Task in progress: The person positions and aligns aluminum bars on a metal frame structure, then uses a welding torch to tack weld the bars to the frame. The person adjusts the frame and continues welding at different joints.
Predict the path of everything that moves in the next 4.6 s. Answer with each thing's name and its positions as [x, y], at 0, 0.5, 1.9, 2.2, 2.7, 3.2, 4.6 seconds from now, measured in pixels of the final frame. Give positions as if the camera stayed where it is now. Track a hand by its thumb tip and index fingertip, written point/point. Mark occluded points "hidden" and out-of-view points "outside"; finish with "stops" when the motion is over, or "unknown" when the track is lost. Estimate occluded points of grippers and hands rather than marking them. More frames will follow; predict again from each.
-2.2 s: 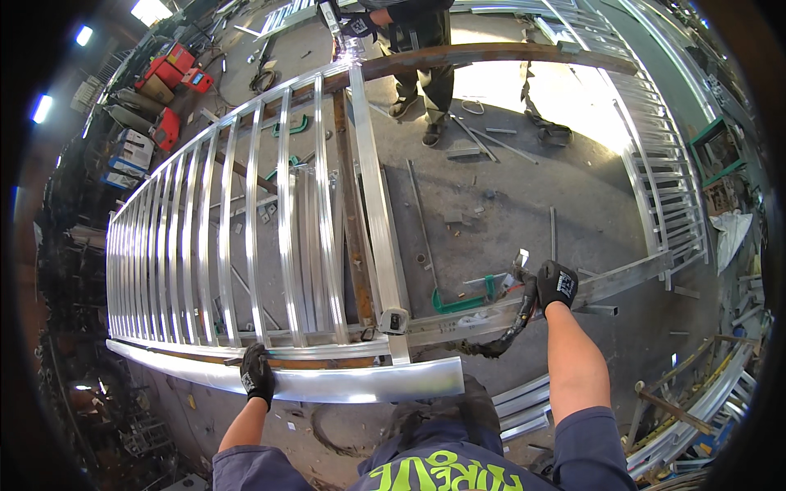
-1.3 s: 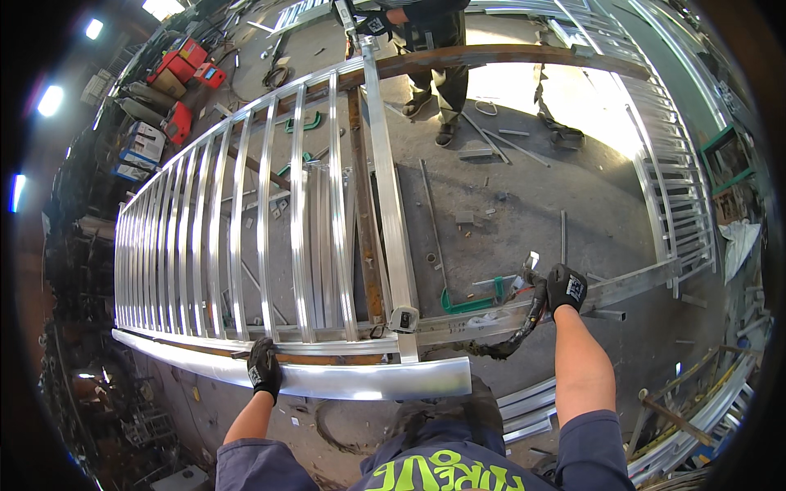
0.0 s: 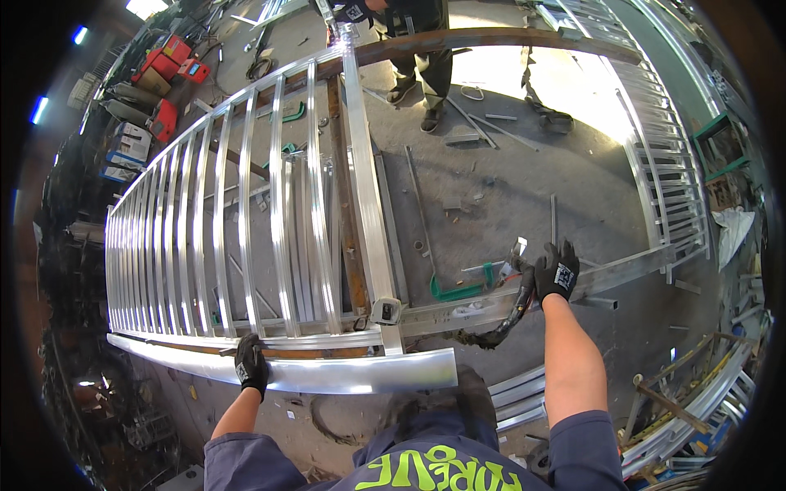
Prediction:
right hand: [543, 260]/[550, 246] [543, 262]/[550, 245] [544, 259]/[549, 248] [544, 259]/[548, 252] [543, 259]/[546, 255] [543, 260]/[547, 255] [529, 260]/[536, 260]

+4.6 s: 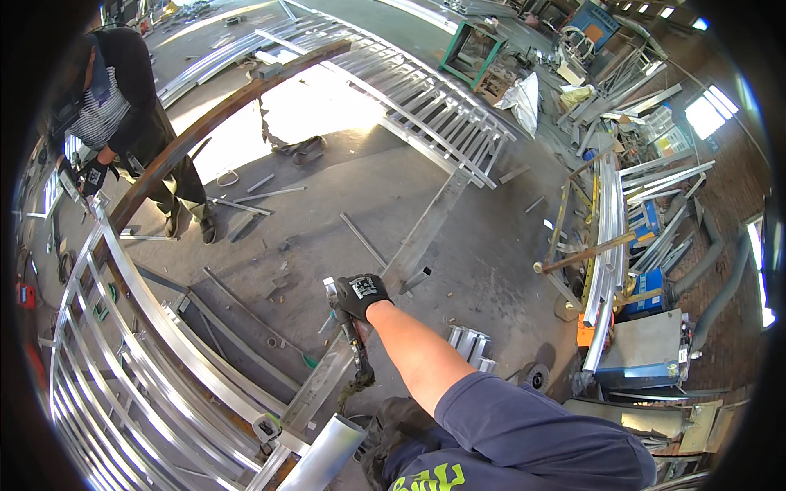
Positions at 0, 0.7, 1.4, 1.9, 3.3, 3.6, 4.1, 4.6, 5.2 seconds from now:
left hand: outside outside outside [279, 474]/[267, 467] [261, 483]/[256, 480] stops

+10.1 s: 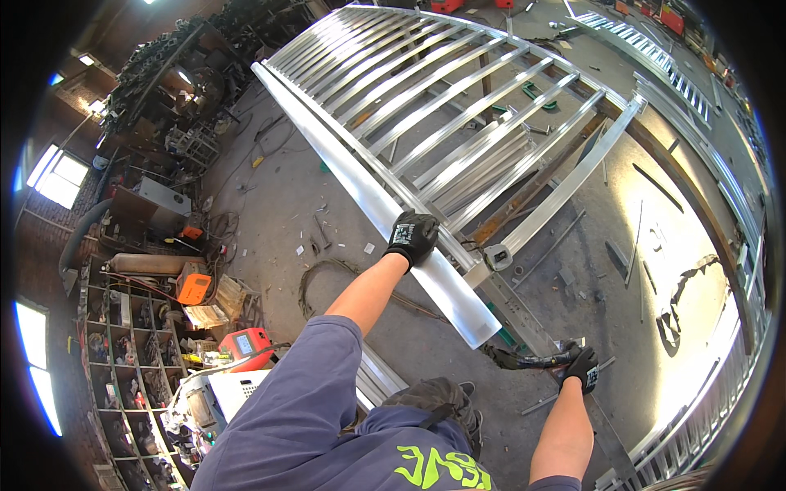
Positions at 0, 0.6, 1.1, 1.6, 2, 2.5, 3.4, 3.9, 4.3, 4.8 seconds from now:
left hand: [437, 229]/[435, 225] [432, 229]/[432, 226] [427, 225]/[426, 222] [423, 221]/[423, 218] [420, 217]/[420, 215] [418, 215]/[418, 215] [434, 226]/[434, 225] stops
right hand: [589, 346]/[584, 354] [586, 346]/[583, 355] [589, 351]/[580, 359] [583, 347]/[601, 345] [584, 346]/[601, 345] [583, 346]/[596, 346] [587, 346]/[585, 353] stops

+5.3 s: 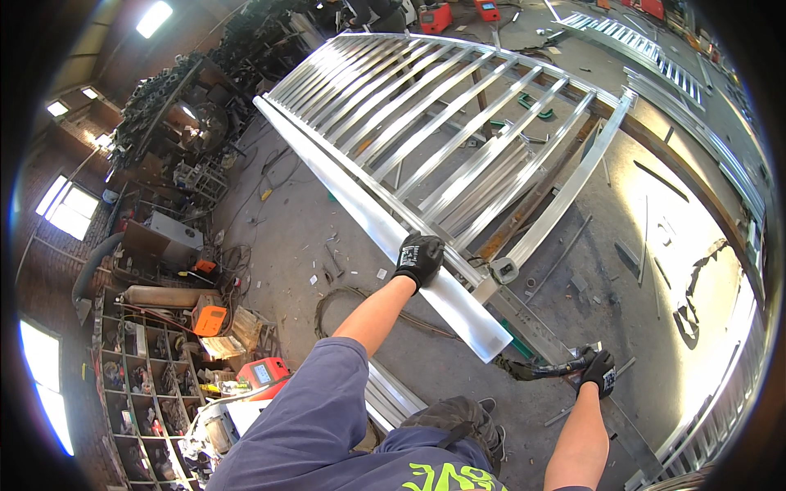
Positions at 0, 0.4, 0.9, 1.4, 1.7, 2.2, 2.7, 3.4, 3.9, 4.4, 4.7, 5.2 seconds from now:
tape measure: [504, 270] [504, 270] [504, 270] [504, 270] [504, 270] [504, 270] [507, 271] [527, 368] [566, 399] [534, 376] [517, 365] [512, 362]
left hand: [441, 249]/[440, 246] [438, 247]/[436, 247] [433, 245]/[433, 244] [433, 249]/[434, 245] [443, 245]/[441, 243] [439, 323]/[442, 299] [436, 287]/[448, 275] [512, 355]/[518, 366] [411, 321]/[425, 318] [463, 293]/[444, 295] [465, 294]/[456, 294] [465, 292]/[460, 292]
right hand: [605, 350]/[601, 357] [600, 350]/[595, 360] [604, 353]/[598, 363] [603, 348]/[597, 356] [608, 350]/[608, 364] [627, 346]/[637, 339] [506, 283]/[527, 265] [518, 372]/[524, 351] [557, 396]/[552, 385] [543, 348]/[528, 350] [524, 343]/[513, 342] [521, 334]/[507, 335]

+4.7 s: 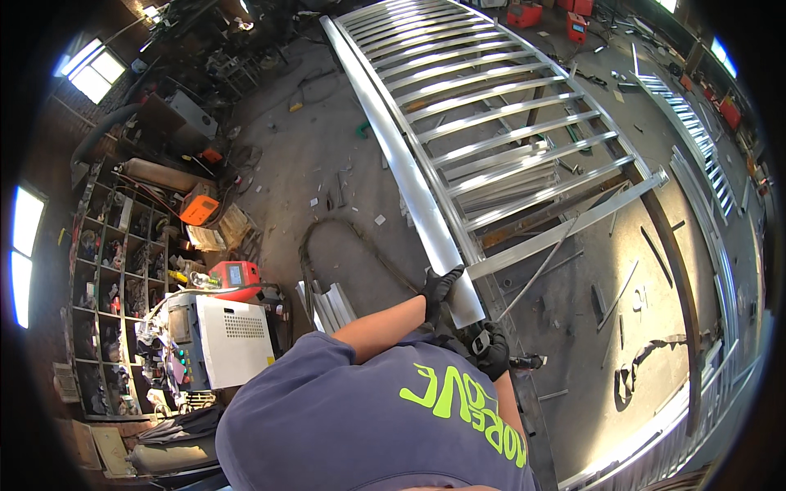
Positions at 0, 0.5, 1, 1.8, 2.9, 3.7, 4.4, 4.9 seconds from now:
long aluminum handrail: [403, 169] [403, 169] [403, 169] [403, 169] [403, 169] [399, 222] [386, 223] [380, 221]
tape measure: [481, 341] [480, 336] [479, 330] [480, 332] [481, 337] [466, 348] [487, 397] [484, 410]
left hand: [459, 267]/[450, 264] [460, 266]/[454, 264] [460, 267]/[452, 264] [462, 268]/[455, 265] [460, 273]/[457, 274] [436, 292]/[446, 292] [412, 274]/[431, 282] [404, 272]/[424, 280]
right hand: [490, 327]/[482, 322] [492, 318]/[480, 315] [490, 313]/[479, 311] [492, 315]/[479, 311] [495, 325]/[484, 317] [471, 339]/[461, 335] [489, 389]/[482, 390] [482, 399]/[474, 399]

